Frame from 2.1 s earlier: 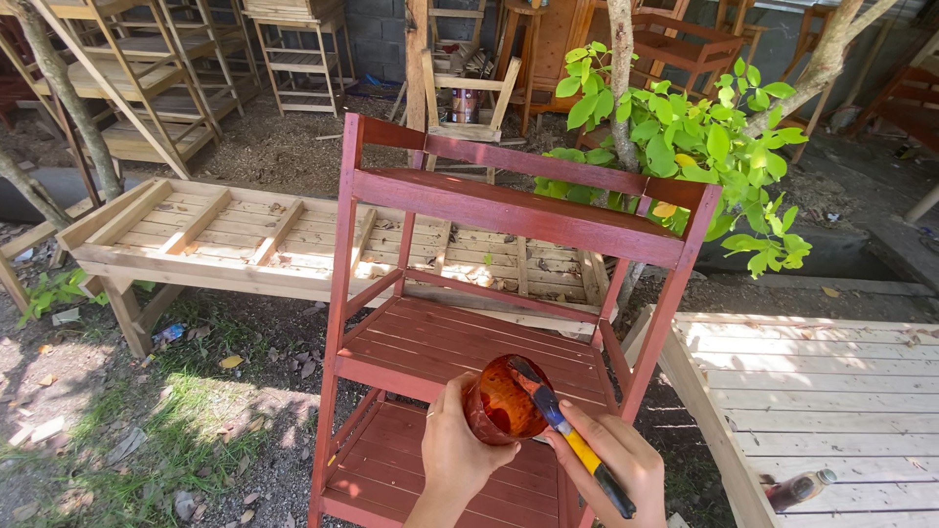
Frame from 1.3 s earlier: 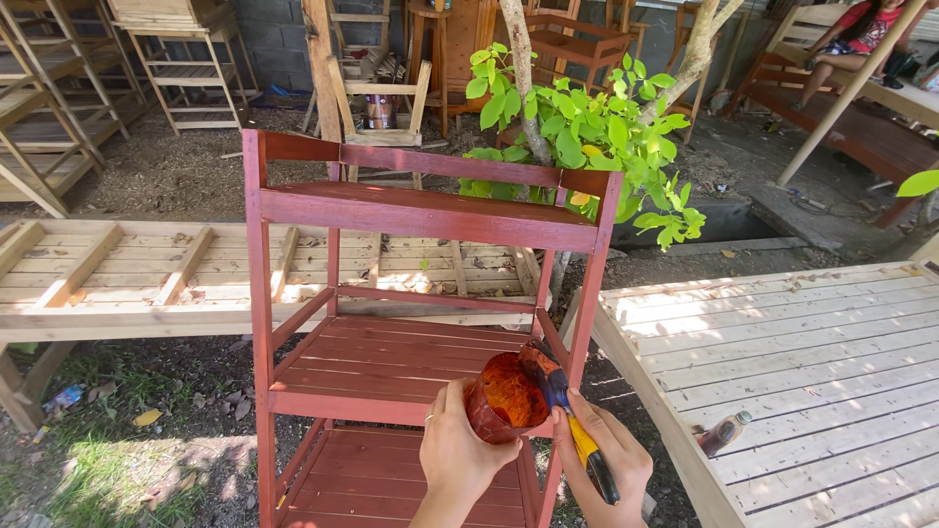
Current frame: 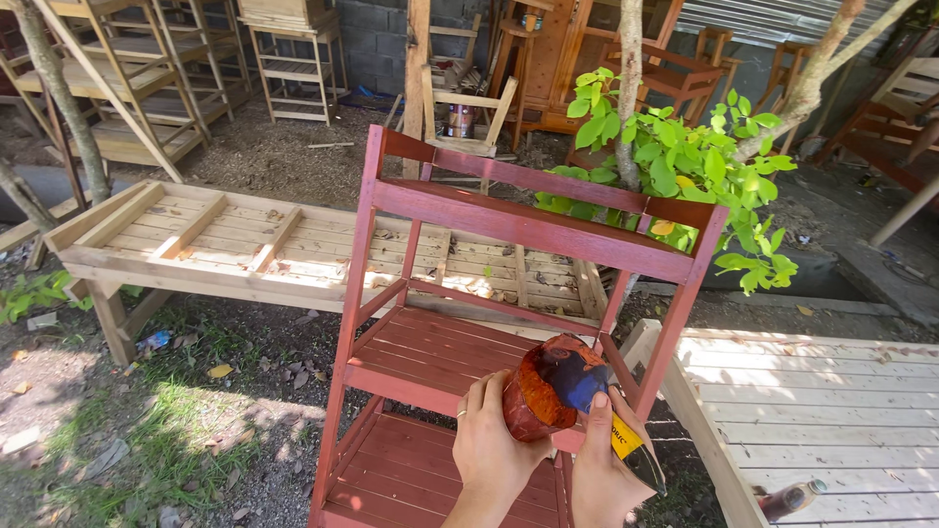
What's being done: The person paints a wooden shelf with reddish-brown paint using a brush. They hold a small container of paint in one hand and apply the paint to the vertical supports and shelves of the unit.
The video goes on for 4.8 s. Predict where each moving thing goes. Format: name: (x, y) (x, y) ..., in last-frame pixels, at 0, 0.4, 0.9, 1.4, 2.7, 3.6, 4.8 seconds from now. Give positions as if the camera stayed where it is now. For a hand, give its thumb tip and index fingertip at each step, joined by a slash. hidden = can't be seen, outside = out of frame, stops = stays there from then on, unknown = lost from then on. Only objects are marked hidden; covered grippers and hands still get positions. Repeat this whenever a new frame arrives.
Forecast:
small plastic paint cup: (543, 392) (502, 358) (444, 315) (375, 312) (337, 310) (337, 311) (326, 318)
flat brush with yellow, blue and black handle: (605, 411) (561, 368) (512, 311) (446, 289) (412, 272) (406, 262) (401, 280)
left hand: (545, 442)/(507, 370) (515, 402)/(472, 347) (464, 348)/(414, 310) (396, 334)/(343, 305) (355, 331)/(308, 301) (358, 331)/(306, 300) (349, 337)/(298, 309)
right hand: (603, 399)/(609, 392) (557, 361)/(568, 351) (516, 302)/(518, 296) (454, 282)/(448, 284) (417, 267)/(414, 273) (412, 256)/(407, 259) (407, 276)/(406, 279)

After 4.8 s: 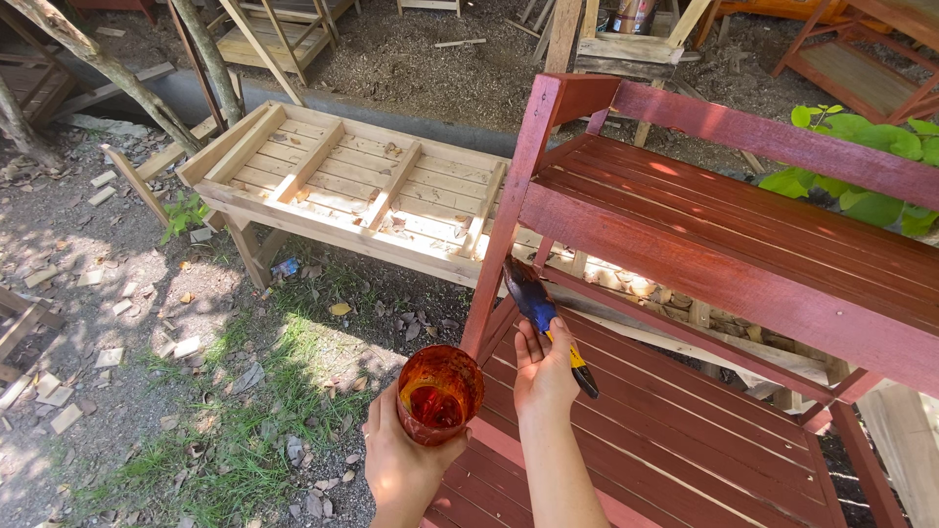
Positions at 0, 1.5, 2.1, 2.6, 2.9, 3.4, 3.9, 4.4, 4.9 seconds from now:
small plastic paint cup: (439, 395) (445, 410) (437, 418) (414, 422) (418, 421) (436, 402) (434, 394) (425, 400) (416, 408)
flat brush with yellow, blue and black handle: (549, 324) (535, 359) (522, 389) (511, 420) (495, 419) (550, 363) (548, 332) (528, 371) (513, 404)
left hand: (469, 434)/(402, 374) (468, 447)/(409, 396) (463, 453)/(406, 406) (436, 458)/(386, 410) (442, 461)/(389, 410) (457, 445)/(406, 379) (453, 437)/(403, 369) (443, 446)/(395, 386) (435, 452)/(387, 393)
right hand: (559, 323)/(555, 320) (541, 358)/(540, 351) (527, 386)/(529, 378) (508, 416)/(515, 407) (491, 417)/(501, 405) (554, 359)/(560, 351) (551, 330)/(554, 320) (529, 368)/(534, 359) (514, 399)/(520, 392)

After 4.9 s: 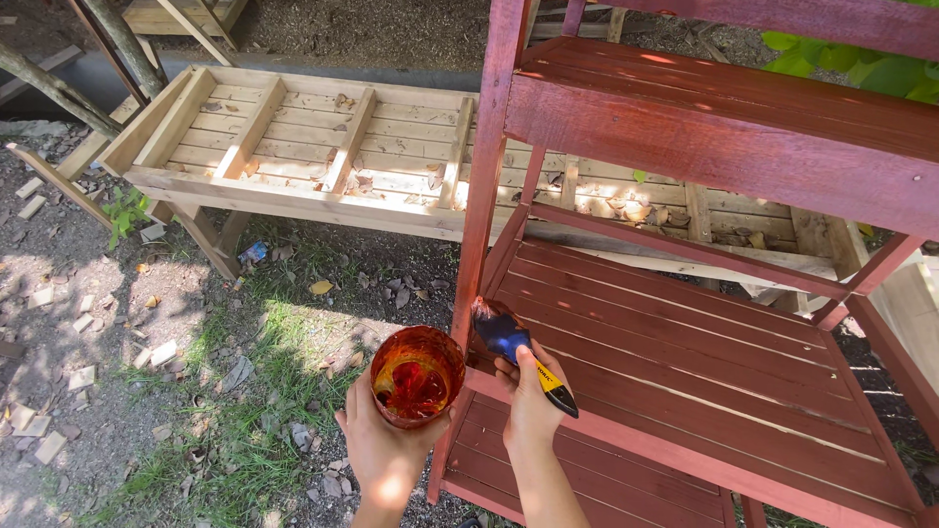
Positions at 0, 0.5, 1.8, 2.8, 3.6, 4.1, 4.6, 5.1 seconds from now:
small plastic paint cup: (417, 377) (418, 383) (409, 387) (532, 416) outside outside outside outside
flat brush with yellow, blue and black handle: (522, 353) (516, 380) (498, 365) (747, 456) outside outside outside outside
left hand: (446, 419)/(380, 365) (447, 425)/(383, 371) (440, 427)/(373, 374) (544, 468)/(493, 373) outside outside outside outside
right hand: (523, 349)/(528, 340) (515, 375)/(518, 366) (495, 360)/(507, 348) (748, 440)/(742, 417) outside outside outside outside

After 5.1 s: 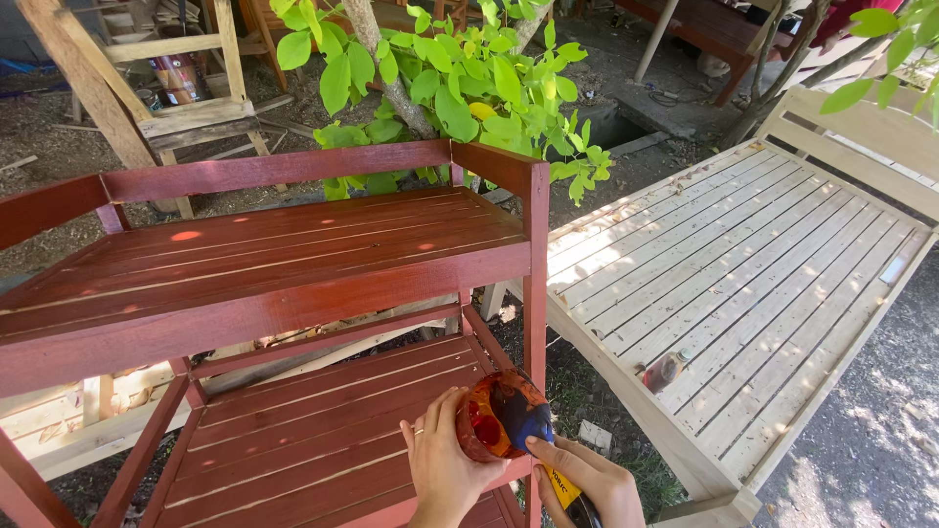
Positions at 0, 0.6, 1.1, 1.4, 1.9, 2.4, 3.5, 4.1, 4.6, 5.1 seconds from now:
small plastic paint cup: (496, 418) (504, 403) (513, 393) (518, 379) (523, 356) (518, 372) (510, 355) (509, 392) (506, 433) (504, 484)
flat brush with yellow, blue and black handle: (546, 455) (546, 430) (570, 427) (611, 417) (605, 327) (599, 310) (597, 262) (587, 339) (579, 414) (571, 466)
left hand: (506, 461)/(460, 385) (504, 448)/(474, 372) (510, 439)/(481, 366) (526, 425)/(488, 349) (549, 390)/(482, 337) (545, 403)/(474, 360) (539, 386)/(467, 347) (537, 419)/(468, 382) (535, 458)/(470, 424) (532, 500)/(472, 478)
right hand: (544, 472)/(532, 440) (535, 439)/(537, 409) (558, 427)/(565, 403) (602, 407)/(606, 400) (592, 319)/(605, 321) (584, 299)/(596, 301) (584, 252)/(596, 256) (578, 331)/(588, 337) (568, 407)/(577, 407) (565, 469)/(570, 463)

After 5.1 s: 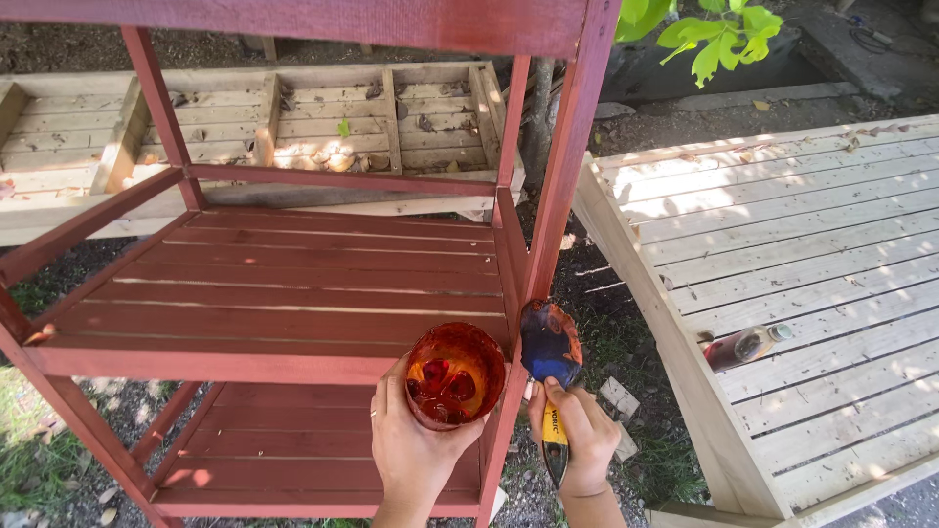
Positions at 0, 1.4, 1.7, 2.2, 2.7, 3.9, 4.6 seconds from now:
small plastic paint cup: (453, 377) (443, 520) outside outside outside outside (486, 356)
flat brush with yellow, blue and black handle: (553, 390) (503, 524) outside outside outside outside (627, 317)
left hand: (483, 410)/(413, 354) outside/(417, 504) outside/(421, 527) outside outside outside (520, 407)/(428, 315)
right hand: (545, 392)/(552, 384) (501, 527)/(500, 520) outside outside outside outside (609, 314)/(618, 285)

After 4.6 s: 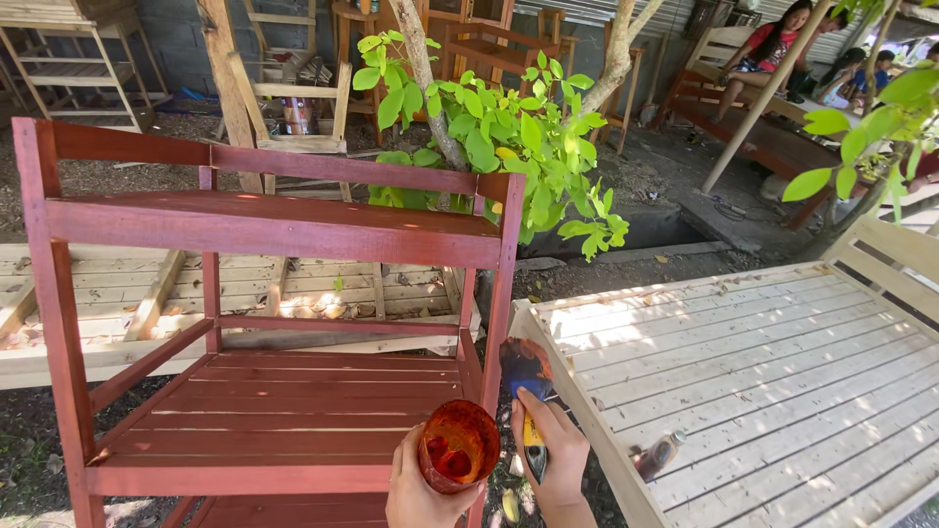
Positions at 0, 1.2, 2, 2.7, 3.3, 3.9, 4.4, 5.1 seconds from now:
small plastic paint cup: (458, 446) (473, 292) (451, 376) (445, 433) (431, 504) outside outside outside
flat brush with yellow, blue and black handle: (530, 406) (528, 222) (510, 318) (498, 407) (488, 487) outside outside outside
left hand: (480, 479)/(420, 420) (494, 325)/(435, 271) (475, 405)/(416, 361) (463, 464)/(413, 418) outside/(407, 487) outside outside outside
right hand: (522, 406)/(523, 389) (518, 222)/(522, 208) (500, 321)/(501, 309) (491, 413)/(491, 396) (479, 489)/(480, 475) outside outside outside

